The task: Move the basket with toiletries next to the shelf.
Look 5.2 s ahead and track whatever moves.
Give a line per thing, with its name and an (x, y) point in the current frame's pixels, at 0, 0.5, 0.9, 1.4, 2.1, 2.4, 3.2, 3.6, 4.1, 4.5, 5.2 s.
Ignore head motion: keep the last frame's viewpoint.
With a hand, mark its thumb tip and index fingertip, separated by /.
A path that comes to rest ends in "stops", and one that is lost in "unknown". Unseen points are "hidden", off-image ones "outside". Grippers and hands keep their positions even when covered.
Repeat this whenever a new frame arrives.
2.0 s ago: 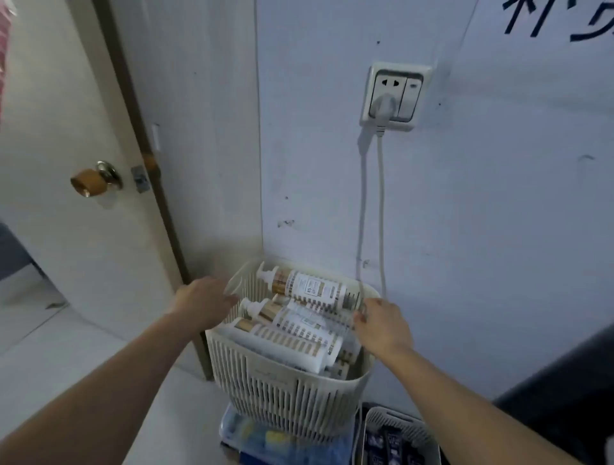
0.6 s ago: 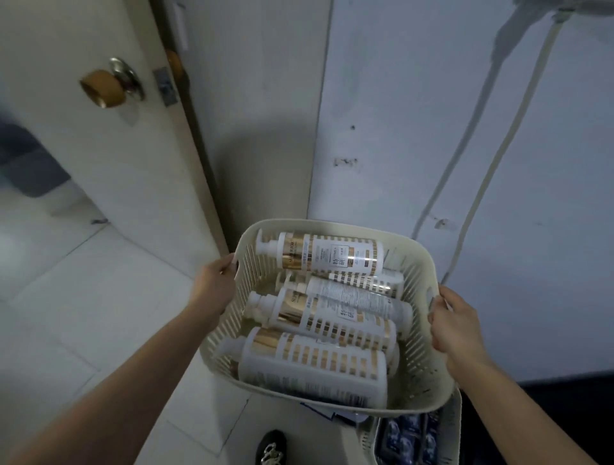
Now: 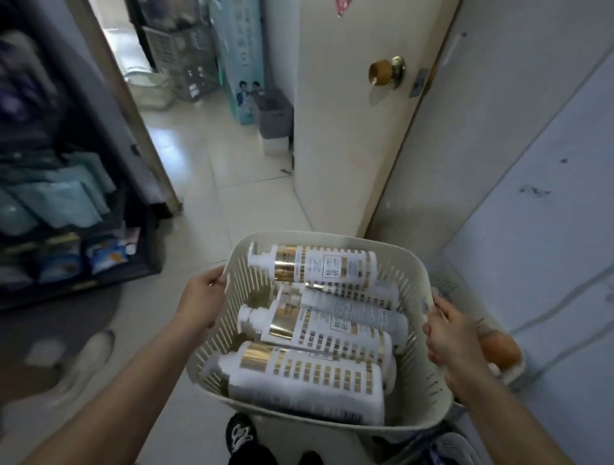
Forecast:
cream slotted basket of white-and-gold pump bottles: (321, 331) (96, 436) outside outside hidden hidden hidden hidden hidden hidden hidden
left hand: (227, 270)/(239, 264) outside outside unknown
right hand: (433, 303)/(425, 285) (213, 326)/(207, 315) (1, 389)/outside outside unknown

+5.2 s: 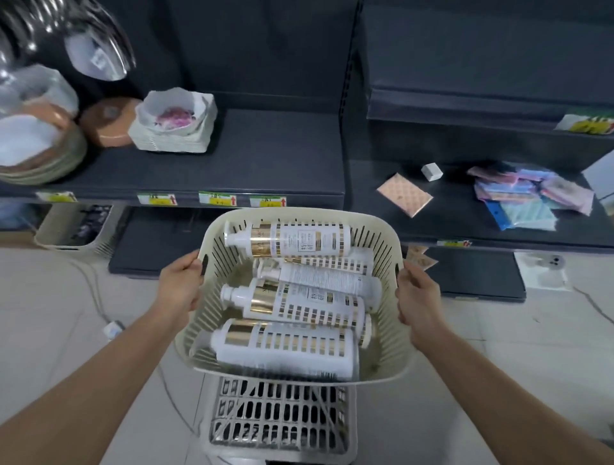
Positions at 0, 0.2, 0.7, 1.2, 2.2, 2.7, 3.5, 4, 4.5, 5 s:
cream slotted basket of white-and-gold pump bottles: (297, 297) (290, 273) (289, 271) (289, 271) (284, 284) (284, 284) hidden hidden hidden hidden
left hand: (197, 259)/(210, 247) (201, 241)/(211, 228) (205, 241)/(213, 228) (209, 254)/(204, 251) (30, 328)/(8, 308) outside outside outside outside outside
right hand: (403, 269)/(387, 260) (382, 253)/(377, 238) (373, 256)/(371, 247) (365, 266)/(369, 251) (235, 302)/(247, 273) outside outside outside outside outside

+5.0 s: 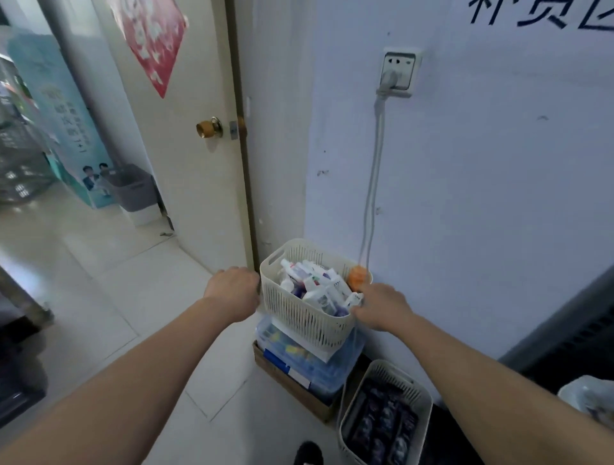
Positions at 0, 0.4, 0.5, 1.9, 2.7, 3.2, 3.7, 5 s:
cream slotted basket of assorted toiletries: (313, 292) (313, 292) (313, 293) (311, 326) (272, 335) (219, 379) outside outside
left hand: (257, 288)/(251, 284) (273, 253)/(269, 248) (274, 250)/(273, 248) (276, 249)/(277, 260) (190, 293)/(202, 303) (73, 417)/(97, 414) outside unknown
right hand: (351, 306)/(355, 299) (339, 271)/(343, 269) (337, 267)/(340, 267) (369, 288)/(359, 298) (324, 258)/(320, 271) (258, 275)/(254, 287) (139, 370)/(139, 395) unknown

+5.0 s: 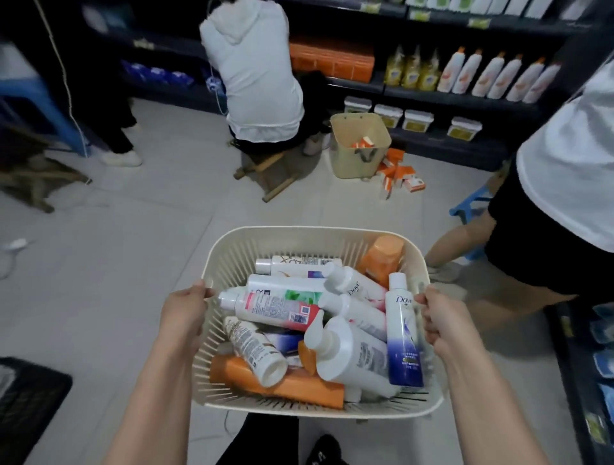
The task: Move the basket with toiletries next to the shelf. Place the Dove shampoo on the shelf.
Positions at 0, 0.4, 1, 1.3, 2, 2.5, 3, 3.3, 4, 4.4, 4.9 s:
cream slotted basket of assorted toiletries: (317, 322) (214, 227) (120, 149) (52, 149) outside outside outside outside outside outside outside
left hand: (197, 279)/(213, 293) (114, 241)/(130, 244) (35, 227)/(49, 220) outside outside outside outside outside outside outside outside
right hand: (425, 289)/(417, 300) (314, 194)/(302, 205) (188, 110)/(184, 120) (121, 112)/(121, 116) outside outside outside outside outside outside outside

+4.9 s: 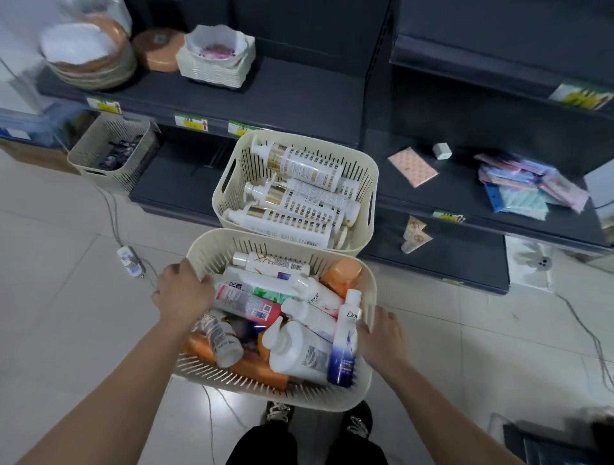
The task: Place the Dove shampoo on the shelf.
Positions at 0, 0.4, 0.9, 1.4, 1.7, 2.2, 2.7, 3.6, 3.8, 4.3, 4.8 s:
white-and-pink Dove bottle: (310, 318) (310, 318) (289, 324) (295, 321) (292, 321) (292, 270) (372, 210) outside outside outside outside
white-and-blue Dove bottle: (345, 339) (345, 339) (316, 360) (320, 370) (319, 354) (325, 283) (404, 225) outside outside outside outside
left hand: (205, 273)/(186, 266) (303, 290)/(283, 275) (309, 313)/(293, 309) (316, 300)/(301, 296) (315, 297)/(293, 303) (309, 220)/(302, 226) (436, 110)/(421, 140) outside outside outside outside
right hand: (361, 318)/(371, 311) (358, 322)/(354, 299) (356, 321)/(341, 311) (356, 345)/(343, 310) (353, 338)/(333, 304) (366, 266)/(362, 237) (485, 181)/(485, 155) outside outside outside outside

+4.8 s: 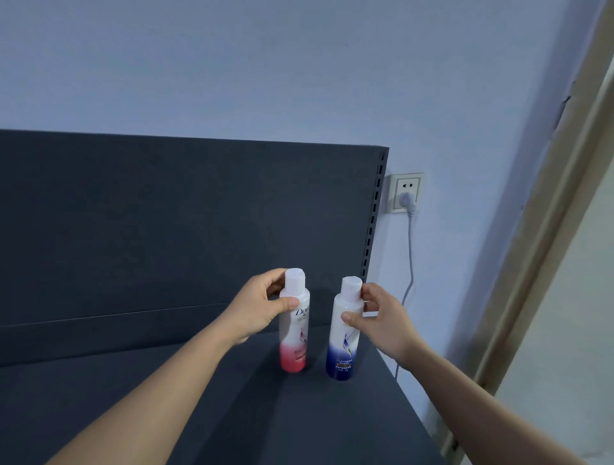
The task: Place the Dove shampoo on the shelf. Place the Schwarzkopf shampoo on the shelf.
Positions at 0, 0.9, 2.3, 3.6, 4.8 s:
white-and-pink Dove bottle: (295, 321) (318, 296) (307, 320) hidden hidden
white-and-blue Dove bottle: (344, 329) (343, 300) hidden hidden hidden
left hand: (296, 302)/(303, 278) (313, 297)/(307, 270) outside unknown
right hand: (346, 315)/(350, 299) (338, 299)/(340, 276) outside/(14, 454) unknown

